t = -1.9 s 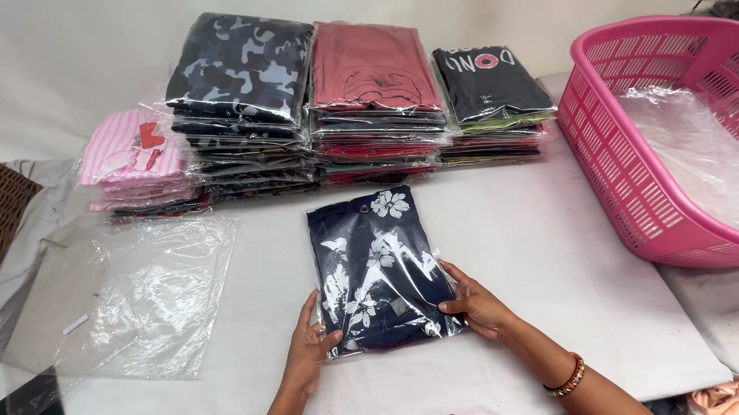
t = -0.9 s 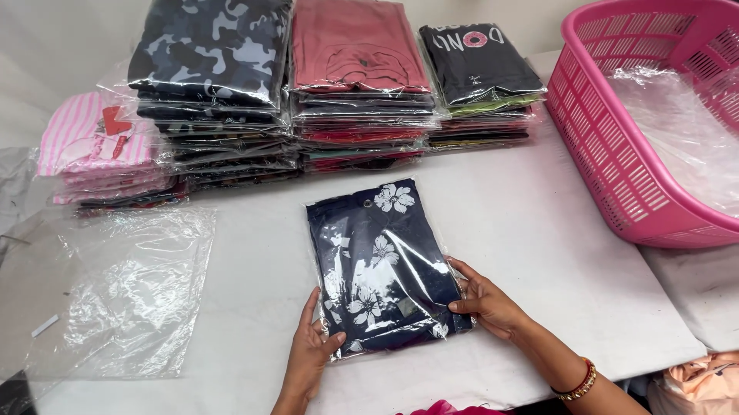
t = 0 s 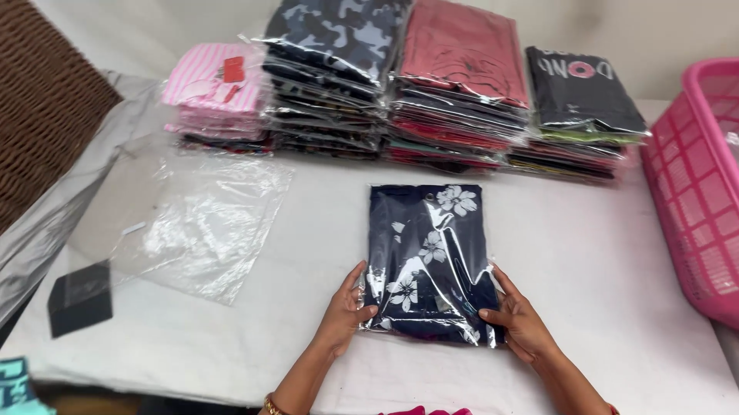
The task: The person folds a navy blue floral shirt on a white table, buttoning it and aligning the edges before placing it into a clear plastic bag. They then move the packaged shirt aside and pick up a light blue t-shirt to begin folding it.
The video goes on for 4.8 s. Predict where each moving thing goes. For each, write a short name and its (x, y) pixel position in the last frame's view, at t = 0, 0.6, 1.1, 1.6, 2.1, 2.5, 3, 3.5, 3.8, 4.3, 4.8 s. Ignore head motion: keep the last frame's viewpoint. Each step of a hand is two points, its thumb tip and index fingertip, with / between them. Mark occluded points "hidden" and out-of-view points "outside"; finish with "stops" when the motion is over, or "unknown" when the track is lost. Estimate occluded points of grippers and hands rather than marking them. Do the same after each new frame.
navy floral shirt in clear bag: (428, 263) (390, 258) (326, 241) (307, 236) (313, 240) (319, 242) (312, 247) (259, 228) (208, 213) (154, 199) (165, 190)
clear plastic sheets with white label: (182, 219) (182, 219) (182, 219) (182, 219) (182, 219) (185, 214) (116, 243) outside outside outside outside
left hand: (379, 312)/(364, 263) (353, 324)/(334, 272) (240, 301)/(223, 283) (336, 324)/(340, 290) (222, 309)/(206, 297) (152, 262)/(131, 252) (101, 250)/(55, 250) (5, 307)/outside (1, 319)/outside outside (143, 242)/(94, 251)
right hand: (478, 314)/(486, 266) (448, 288)/(448, 243) (387, 240)/(366, 203) (389, 256)/(368, 220) (370, 295)/(333, 290) (372, 298)/(342, 286) (373, 287)/(342, 285) (333, 254)/(301, 257) (282, 231)/(250, 238) (233, 212)/(200, 217) (299, 253)/(271, 228)

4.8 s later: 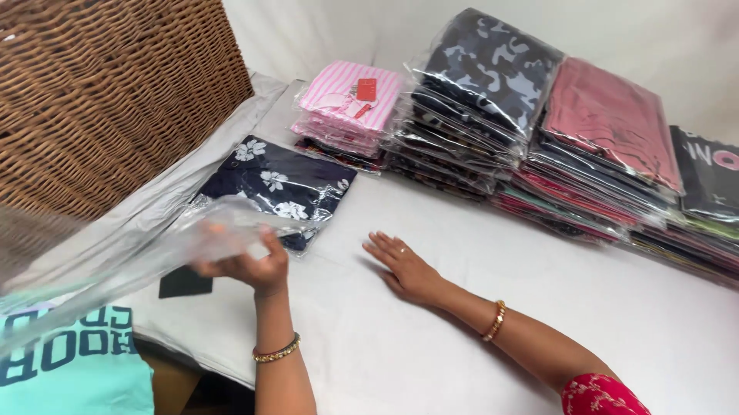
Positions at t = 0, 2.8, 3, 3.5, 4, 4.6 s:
clear plastic sheets with white label: (133, 263) (359, 208) stops
light blue printed t-shirt: (67, 363) hidden (372, 211) (524, 299) (525, 305) (577, 311)
left hand: (265, 231)/(230, 229) (344, 262)/(338, 243) (461, 311)/(450, 288) (528, 328)/(532, 307) (503, 364)/(516, 324) (581, 367)/(589, 334)
right hand: (383, 273)/(365, 242) (489, 364)/(472, 342) (539, 305)/(529, 292) (555, 288)/(553, 275) (568, 283)/(560, 277) (605, 271)/(596, 267)

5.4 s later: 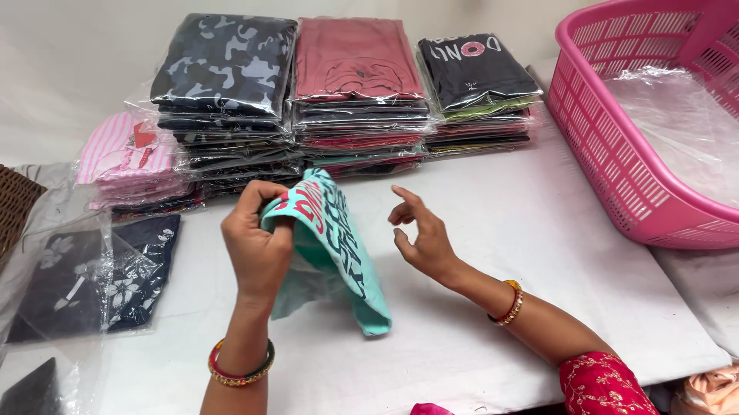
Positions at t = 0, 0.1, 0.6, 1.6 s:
light blue printed t-shirt: (323, 248) (325, 254) (326, 243) (363, 273)
left hand: (290, 204)/(290, 196) (285, 203)/(281, 195) (151, 247)/(168, 233) (290, 288)/(295, 256)
right hand: (392, 239)/(394, 191) (376, 274)/(389, 212) (501, 181)/(480, 172) (466, 288)/(433, 253)

